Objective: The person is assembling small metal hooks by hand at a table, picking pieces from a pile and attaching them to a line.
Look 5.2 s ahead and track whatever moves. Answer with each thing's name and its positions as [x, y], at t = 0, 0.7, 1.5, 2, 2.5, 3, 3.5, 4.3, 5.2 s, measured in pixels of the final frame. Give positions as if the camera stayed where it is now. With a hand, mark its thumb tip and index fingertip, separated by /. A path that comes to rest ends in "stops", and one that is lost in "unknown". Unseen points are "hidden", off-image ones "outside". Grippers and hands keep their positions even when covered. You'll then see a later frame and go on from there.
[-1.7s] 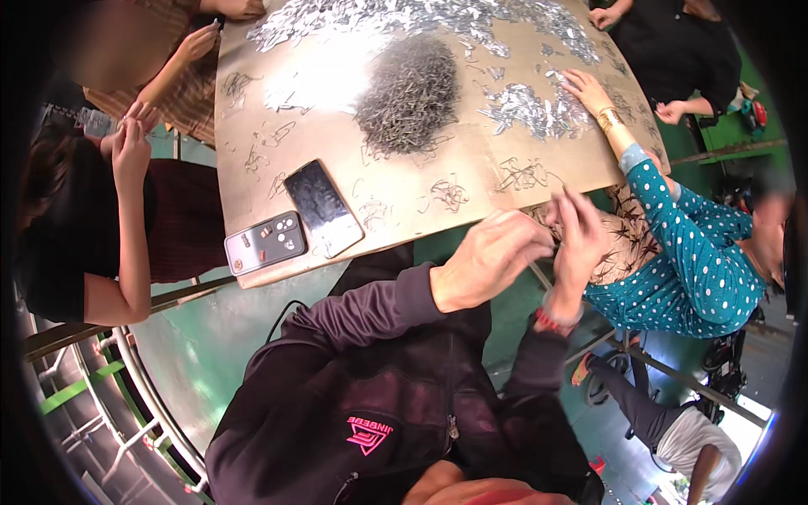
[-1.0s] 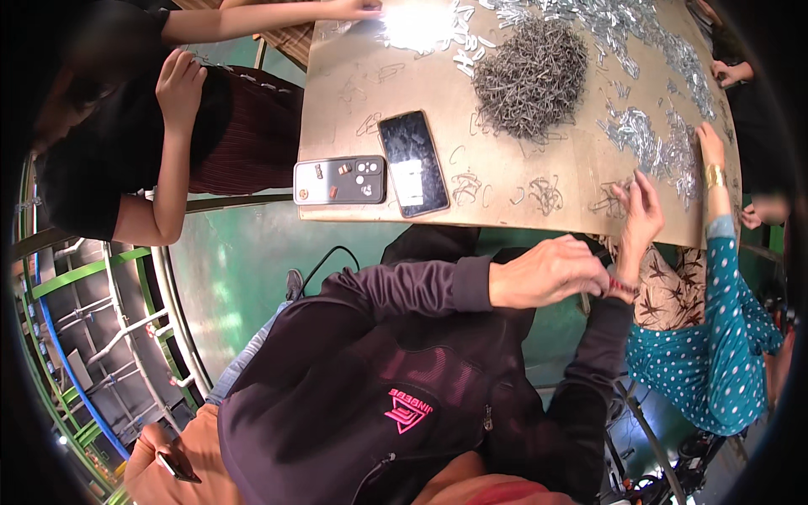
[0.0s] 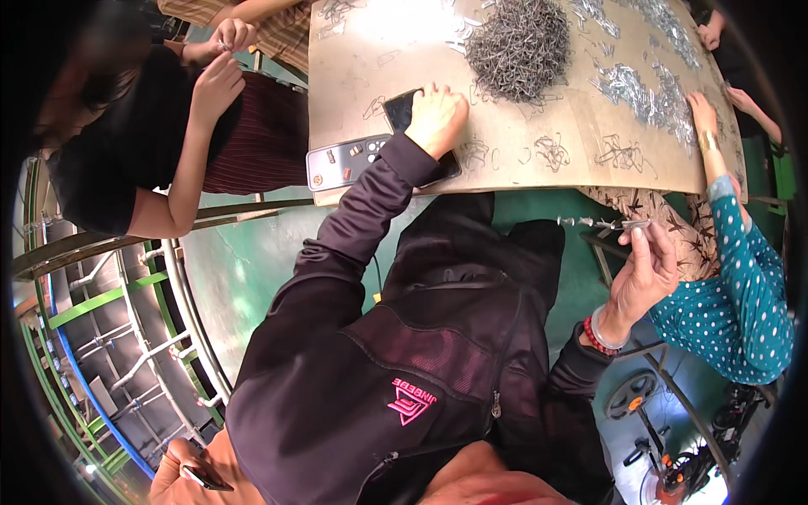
chain of linked metal hooks: [602, 225] [621, 226] [623, 227] [628, 227] [615, 233] [622, 225] [631, 214] [595, 216] [621, 217]
left hand: [458, 121]/[459, 108] [459, 87]/[454, 86] [617, 221]/[623, 213] [620, 224]/[622, 221] [606, 229]/[611, 226] [612, 222]/[615, 213] [615, 218]/[618, 203] [586, 164]/[585, 159] [615, 218]/[617, 214]
right hand: [639, 234]/[653, 219] [650, 237]/[666, 228] [621, 234]/[634, 223] [665, 171]/[664, 160] [638, 129]/[635, 125] [642, 169]/[644, 157] [641, 221]/[654, 213] [622, 223]/[631, 215] [626, 224]/[634, 212]

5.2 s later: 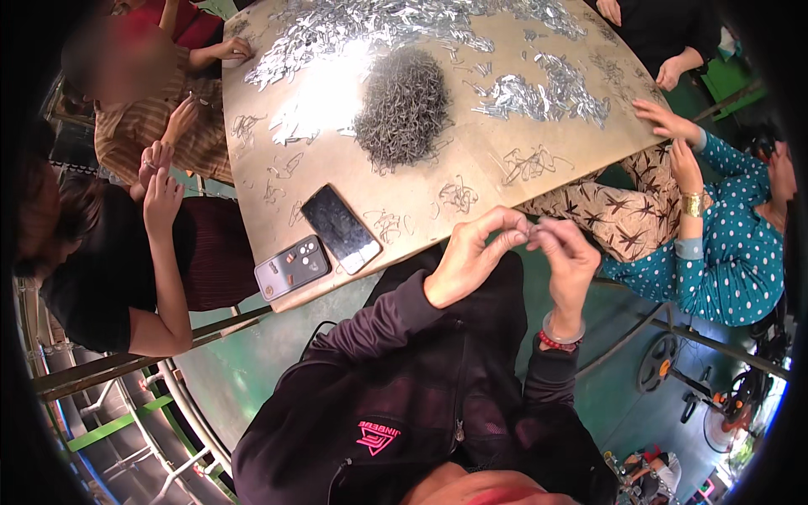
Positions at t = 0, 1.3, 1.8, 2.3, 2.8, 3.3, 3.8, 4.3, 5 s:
chain of linked metal hooks: [530, 231] [536, 229] [515, 240] [510, 248] [510, 259] [516, 247] [533, 231] [537, 235] [542, 254]
left hand: [522, 236]/[524, 231] [526, 237]/[523, 228] [481, 175]/[480, 165] [448, 150]/[447, 141] [457, 152]/[457, 145] [532, 230]/[536, 224] [529, 231]/[530, 225] [531, 239]/[529, 232] [534, 258]/[535, 250]
right hand: [541, 235]/[543, 219] [549, 230]/[554, 209] [543, 233]/[552, 217] [544, 239]/[550, 226] [546, 250]/[553, 235] [537, 240]/[542, 224] [535, 245]/[541, 228] [528, 105]/[523, 97] [527, 107]/[522, 101]

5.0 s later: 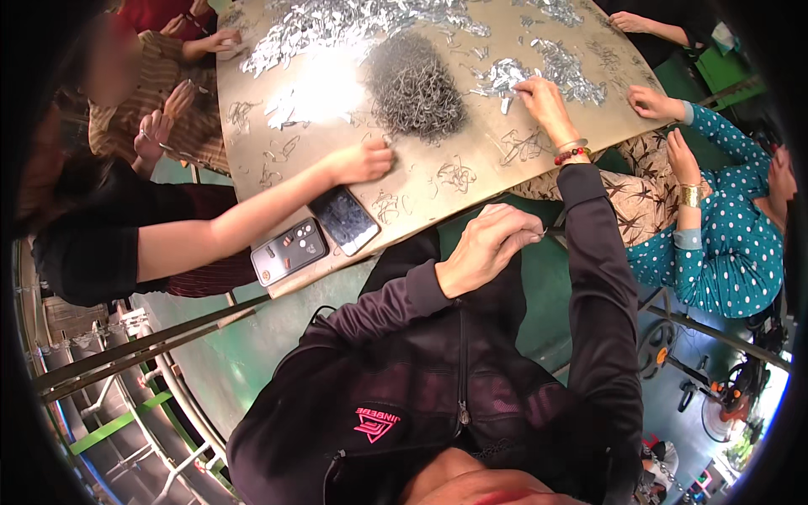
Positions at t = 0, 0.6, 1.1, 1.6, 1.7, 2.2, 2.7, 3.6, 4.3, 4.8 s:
chain of linked metal hooks: [542, 235] [541, 221] [552, 213] [527, 220] [504, 219] [519, 206] [520, 211] [515, 196] [531, 191] [498, 220]
left hand: [534, 239]/[535, 231] [531, 227]/[531, 217] [542, 223]/[539, 213] [507, 206]/[503, 186] [457, 176]/[459, 160] [416, 164]/[417, 157] [525, 205]/[529, 191] [509, 194]/[511, 184] [519, 197]/[513, 189] [371, 152]/[368, 150]
right hand: [524, 92]/[518, 85] [514, 124]/[514, 110] [564, 214]/[574, 196] [556, 216]/[564, 201] [549, 211]/[560, 196] [551, 191]/[560, 172] [529, 202]/[537, 183] [521, 113]/[519, 92] [545, 192]/[558, 173] [542, 209]/[552, 196]

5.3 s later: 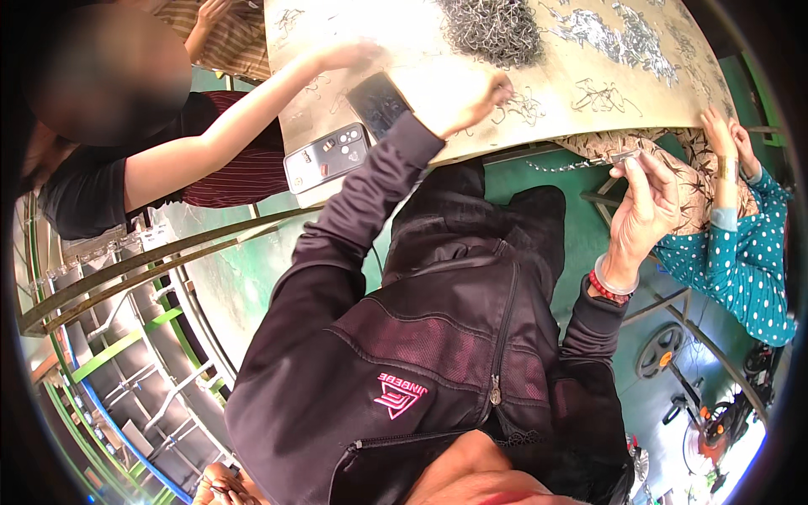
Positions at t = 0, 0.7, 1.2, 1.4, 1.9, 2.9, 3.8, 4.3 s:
chain of linked metal hooks: [583, 164] [577, 157] [610, 138] [619, 142] [606, 141] [635, 153] [592, 168] [579, 173]
left hand: [503, 93]/[502, 86] [413, 73]/[412, 68] [614, 126]/[621, 123] [613, 135]/[614, 129] [595, 141]/[600, 137] [617, 163]/[614, 149] [435, 51]/[424, 44] [519, 100]/[509, 99]
right hand: [633, 164]/[645, 152] [630, 164]/[641, 152] [620, 144]/[629, 128] [621, 149]/[631, 133] [642, 99]/[638, 88] [650, 156]/[670, 133] [642, 180]/[655, 167] [637, 171]/[650, 157]

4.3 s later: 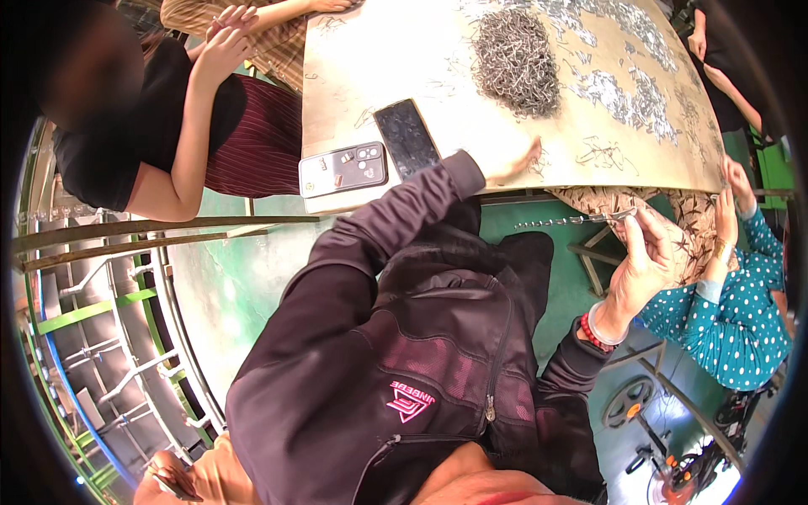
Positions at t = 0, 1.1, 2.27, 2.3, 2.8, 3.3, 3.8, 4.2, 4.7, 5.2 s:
chain of linked metal hooks: [577, 220] [619, 211] [607, 204] [604, 207] [629, 192] [594, 193] [610, 201] [627, 207] [625, 194] [603, 193]
left hand: [530, 147]/[520, 145] [619, 210]/[619, 206] [624, 198]/[627, 191] [625, 198]/[628, 192] [624, 193]/[629, 190] [501, 118]/[504, 105] [442, 88]/[437, 83] [646, 197]/[645, 193] [617, 184]/[623, 180] [591, 190]/[596, 187]
right hand: [629, 221]/[642, 210] [616, 220]/[628, 208] [604, 94]/[604, 84] [606, 94]/[606, 84] [641, 196]/[656, 172] [645, 199]/[657, 185] [670, 206]/[680, 193] [644, 207]/[656, 191] [641, 195]/[647, 181] [592, 100]/[590, 99]

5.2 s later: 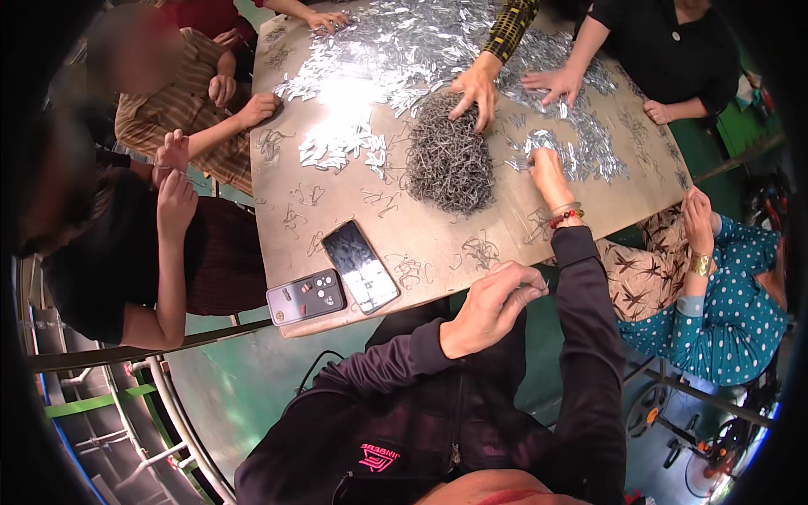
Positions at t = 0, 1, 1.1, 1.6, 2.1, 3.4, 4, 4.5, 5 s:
chain of linked metal hooks: [544, 289] [568, 250] [564, 254] [520, 282] [522, 284] [637, 458] outside outside outside
left hand: [532, 288]/[535, 286] [534, 293]/[532, 288] [529, 292]/[528, 284] [487, 192]/[496, 183] [537, 253]/[536, 245] [602, 351]/[604, 352] [525, 275]/[528, 273] stops
right hand: [534, 161]/[533, 160] [562, 288]/[576, 273] [558, 290]/[572, 275] [553, 306]/[564, 290] [561, 304]/[574, 286] unknown

